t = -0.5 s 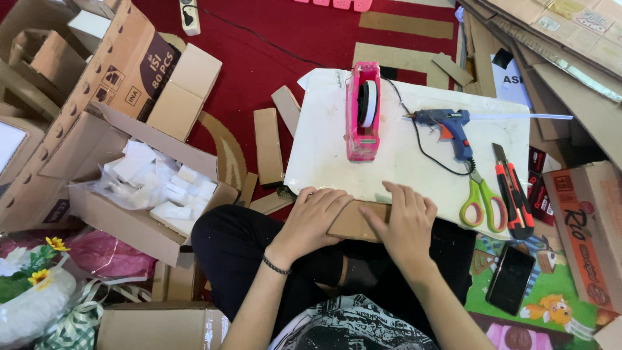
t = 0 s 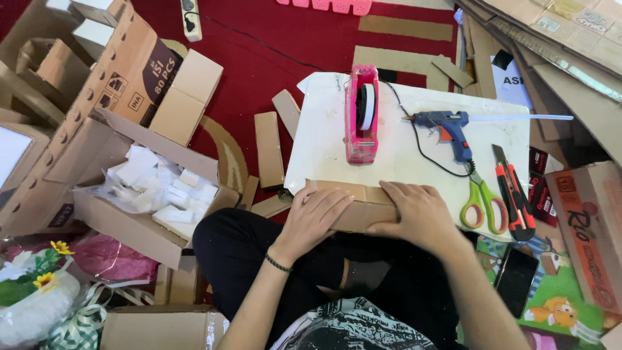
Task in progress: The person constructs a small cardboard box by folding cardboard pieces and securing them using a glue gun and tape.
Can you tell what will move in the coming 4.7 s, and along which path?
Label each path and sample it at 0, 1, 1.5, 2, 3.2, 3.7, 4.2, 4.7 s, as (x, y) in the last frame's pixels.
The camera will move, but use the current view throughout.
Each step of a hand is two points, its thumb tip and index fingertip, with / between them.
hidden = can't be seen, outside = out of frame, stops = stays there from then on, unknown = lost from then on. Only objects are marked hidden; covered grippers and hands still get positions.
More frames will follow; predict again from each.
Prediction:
small folded brown cardboard box: (360, 207) (368, 194) (367, 192) (366, 193) (358, 194) stops
left hand: (340, 223)/(351, 195) (347, 210)/(343, 171) (343, 210)/(342, 171) (329, 207)/(345, 174) (339, 216)/(340, 205) (318, 195)/(286, 184) (322, 194)/(297, 183) (362, 139)/(359, 137)
right hand: (368, 231)/(381, 183) (358, 218)/(366, 198) (343, 204)/(361, 179) (373, 159)/(377, 147) (356, 196)/(373, 174) (355, 196)/(371, 179) (364, 147)/(364, 147) (365, 145)/(362, 150)

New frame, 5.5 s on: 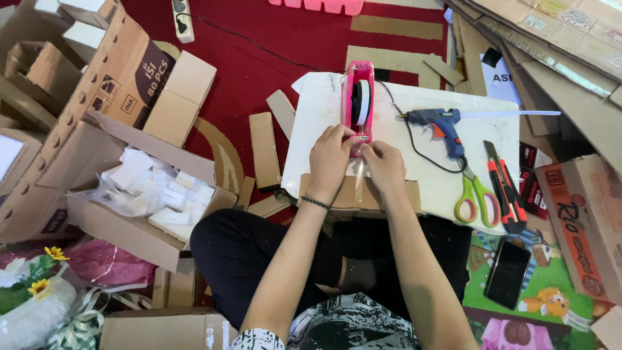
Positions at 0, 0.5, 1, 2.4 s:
strip of clear tape: (360, 171) (360, 173) (361, 184) (359, 181)
left hand: (361, 137)/(353, 137) (349, 162)/(332, 141) (364, 205)/(339, 180) (362, 199)/(342, 179)

